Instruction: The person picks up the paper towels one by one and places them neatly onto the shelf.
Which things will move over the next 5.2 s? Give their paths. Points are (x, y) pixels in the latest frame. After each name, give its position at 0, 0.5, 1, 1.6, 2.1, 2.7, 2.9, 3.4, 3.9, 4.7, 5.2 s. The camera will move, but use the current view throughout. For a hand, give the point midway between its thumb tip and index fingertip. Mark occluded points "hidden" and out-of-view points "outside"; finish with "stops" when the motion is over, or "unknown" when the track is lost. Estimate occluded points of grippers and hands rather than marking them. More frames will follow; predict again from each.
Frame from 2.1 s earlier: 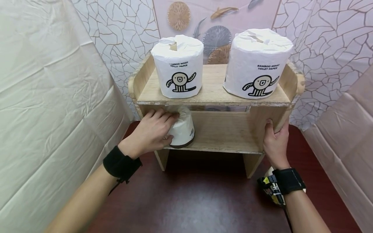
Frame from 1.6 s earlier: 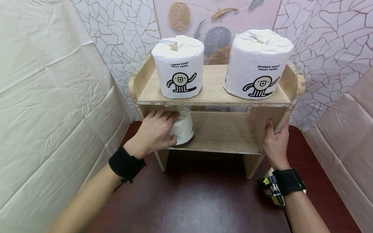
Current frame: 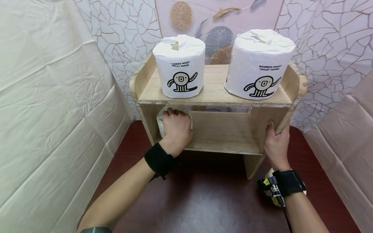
left hand: (187, 126) (186, 118) (186, 125) (174, 120) (173, 124) (175, 124) (175, 124) (175, 121) (177, 121) (179, 124) (178, 126)

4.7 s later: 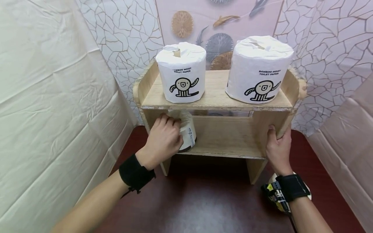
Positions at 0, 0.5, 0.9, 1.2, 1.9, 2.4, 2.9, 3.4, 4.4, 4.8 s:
left hand: (182, 128) (180, 130) (183, 132) (186, 129) (190, 129) (188, 129) (186, 131) (182, 131) (182, 130) (182, 128)

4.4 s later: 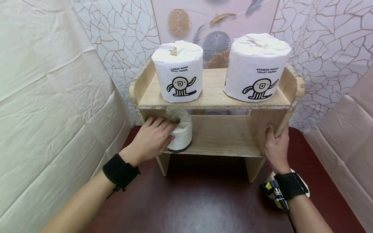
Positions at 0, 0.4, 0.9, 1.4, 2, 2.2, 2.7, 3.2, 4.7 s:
left hand: (180, 129) (180, 128) (182, 127) (183, 125) (184, 125) (185, 124) (187, 123) (188, 125) (180, 120)

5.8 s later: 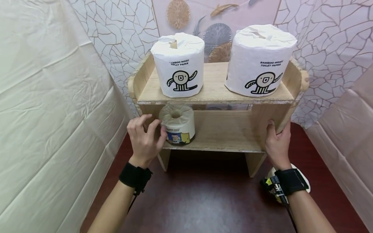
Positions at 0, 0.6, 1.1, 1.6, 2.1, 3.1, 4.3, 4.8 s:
left hand: (164, 124) (150, 117) (151, 113) (158, 115) stops
right hand: (276, 113) (277, 114) (276, 114) (276, 114) (278, 113) (277, 118) (287, 146) (286, 160)

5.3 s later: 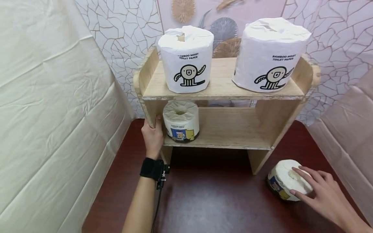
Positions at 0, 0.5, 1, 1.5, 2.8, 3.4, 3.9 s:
small toilet paper roll with blue and yellow label: (290, 181) (288, 180) (289, 180) (289, 180) (292, 181) (296, 184) (299, 182)
right hand: (292, 178) (292, 183) (297, 187) (296, 186) (302, 191) (308, 194) (309, 192)

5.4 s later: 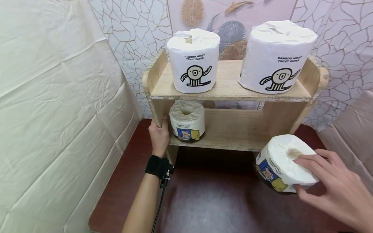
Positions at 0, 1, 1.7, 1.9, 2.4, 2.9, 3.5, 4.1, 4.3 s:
small toilet paper roll with blue and yellow label: (286, 164) (276, 149) (270, 140) (267, 138) (261, 133) (258, 131) (256, 128) (252, 126) (252, 125)
right hand: (298, 174) (288, 158) (279, 144) (277, 142) (269, 138) (264, 137) (260, 132) (255, 127) (253, 125)

